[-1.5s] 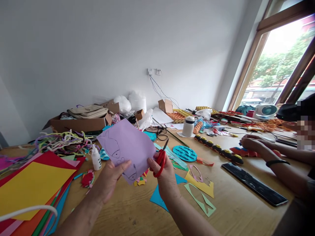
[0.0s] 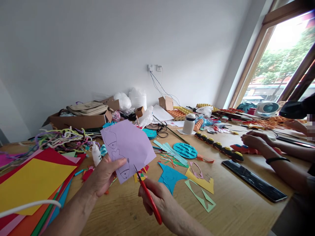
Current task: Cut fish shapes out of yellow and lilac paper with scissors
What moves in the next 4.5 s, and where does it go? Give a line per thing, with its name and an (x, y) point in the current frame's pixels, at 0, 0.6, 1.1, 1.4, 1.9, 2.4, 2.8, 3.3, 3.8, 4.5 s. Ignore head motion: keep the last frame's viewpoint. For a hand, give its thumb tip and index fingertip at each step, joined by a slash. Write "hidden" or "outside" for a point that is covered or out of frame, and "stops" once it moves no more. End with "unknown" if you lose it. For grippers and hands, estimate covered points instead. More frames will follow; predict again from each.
lilac paper with fish drawing: (128, 148) (130, 149) (132, 152) (132, 153) (135, 156) (137, 157) (139, 157) (137, 155) (138, 156) (134, 162)
left hand: (128, 157)/(128, 147) (129, 159)/(130, 146) (130, 161)/(130, 147) (131, 161)/(131, 149) (135, 164)/(137, 154) (137, 169)/(139, 156) (137, 169)/(138, 154) (141, 168)/(137, 163) (141, 169)/(140, 162) (138, 166)/(138, 158)
right hand: (140, 185)/(144, 201) (140, 184)/(140, 200) (138, 183)/(140, 199) (138, 182)/(139, 198) (139, 183)/(142, 196) (140, 176)/(140, 195) (139, 185)/(139, 196) (138, 183)/(139, 194) (140, 179)/(142, 193) (140, 179)/(139, 196)

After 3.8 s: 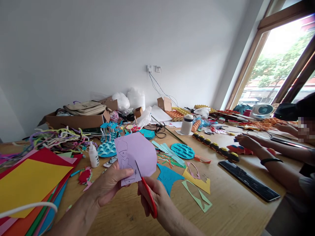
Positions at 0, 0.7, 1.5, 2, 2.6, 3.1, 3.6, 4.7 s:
lilac paper with fish drawing: (135, 157) (131, 162) (131, 163) (133, 168) (135, 172) (135, 176) (135, 178) (136, 185)
left hand: (138, 170)/(138, 162) (136, 166)/(135, 158) (131, 161)/(130, 155) (133, 166)/(132, 160) (133, 166)/(134, 159) (135, 167)/(135, 161) (134, 165)/(136, 159) (138, 168)/(135, 166)
right hand: (137, 179)/(139, 194) (137, 179)/(136, 196) (137, 179)/(136, 196) (138, 180)/(136, 197) (137, 179)/(133, 197) (138, 177)/(138, 195) (141, 179)/(139, 192) (138, 175)/(140, 192)

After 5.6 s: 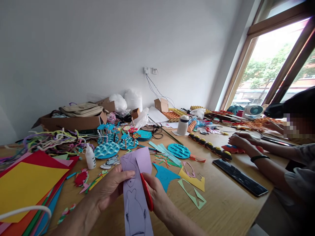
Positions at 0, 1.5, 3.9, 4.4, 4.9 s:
red-handled scissors: (144, 184) (150, 182) (190, 169) (181, 175) (173, 170)
lilac paper with fish drawing: (136, 187) (141, 196) (196, 181) (186, 190) (178, 190)
blank lilac paper strip: hidden hidden (166, 179) (62, 146) outside
left hand: (139, 172)/(139, 166) (146, 182)/(148, 174) (160, 175)/(163, 178) (69, 147)/(66, 153) (55, 161)/(49, 163)
right hand: (136, 176)/(138, 189) (143, 174)/(145, 188) (194, 176)/(187, 174) (187, 189)/(181, 181) (170, 179)/(166, 174)

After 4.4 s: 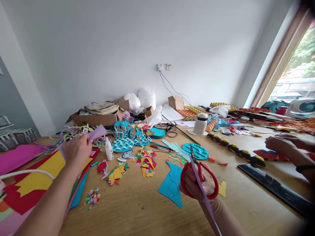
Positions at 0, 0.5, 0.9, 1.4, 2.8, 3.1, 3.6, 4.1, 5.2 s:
red-handled scissors: (197, 174) (187, 168) (166, 157) (160, 159) (164, 161) (157, 175) (155, 178) (154, 179) (152, 178)
lilac paper with fish drawing: (202, 190) (192, 189) (160, 172) (141, 157) (139, 157) (133, 151) (138, 156) (139, 158) (136, 161)
blank lilac paper strip: (89, 138) (46, 171) (62, 164) stops
left hand: (93, 140)/(91, 145) (83, 150)/(79, 152) (151, 158)/(157, 163) (137, 148)/(136, 148) (140, 160)/(139, 155) (135, 154)/(135, 154) (140, 159)/(139, 161) (139, 161)/(140, 161) (140, 163)/(141, 163)
right hand: (203, 189)/(196, 181) (184, 177)/(180, 172) (154, 165)/(158, 158) (151, 167)/(155, 161) (157, 155)/(160, 165) (151, 172)/(157, 180) (147, 174)/(153, 181) stops

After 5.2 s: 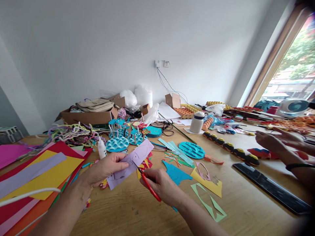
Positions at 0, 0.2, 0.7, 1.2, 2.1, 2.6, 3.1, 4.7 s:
red-handled scissors: (147, 182) (147, 182) (147, 182) (147, 183) (146, 186) (147, 188) (147, 189) (170, 153)
lilac paper with fish drawing: (130, 163) (131, 165) (130, 165) (131, 167) (127, 175) (127, 178) (127, 178) (158, 148)
left hand: (134, 165)/(136, 165) (135, 166)/(137, 166) (135, 167)/(137, 166) (136, 169)/(138, 169) (136, 173)/(136, 174) (135, 177)/(135, 177) (133, 181)/(136, 179) unknown
right hand: (140, 178)/(149, 187) (140, 178)/(148, 187) (141, 179)/(148, 188) (140, 179)/(147, 188) (140, 182)/(145, 190) (139, 186)/(144, 193) (140, 188)/(147, 196) (160, 155)/(164, 153)

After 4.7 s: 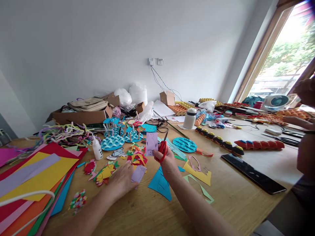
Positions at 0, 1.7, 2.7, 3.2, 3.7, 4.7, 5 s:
red-handled scissors: (163, 147) (164, 145) (150, 141) (150, 148) (148, 148) (143, 165) (143, 165)
lilac paper with fish drawing: (152, 144) (152, 143) (132, 144) (125, 141) (126, 145) (121, 145) (121, 144)
right hand: (153, 151)/(158, 148) (154, 148)/(158, 146) (142, 148)/(146, 143) (140, 148)/(145, 148) (139, 150)/(143, 149) (136, 159)/(141, 169) (136, 159)/(140, 169)

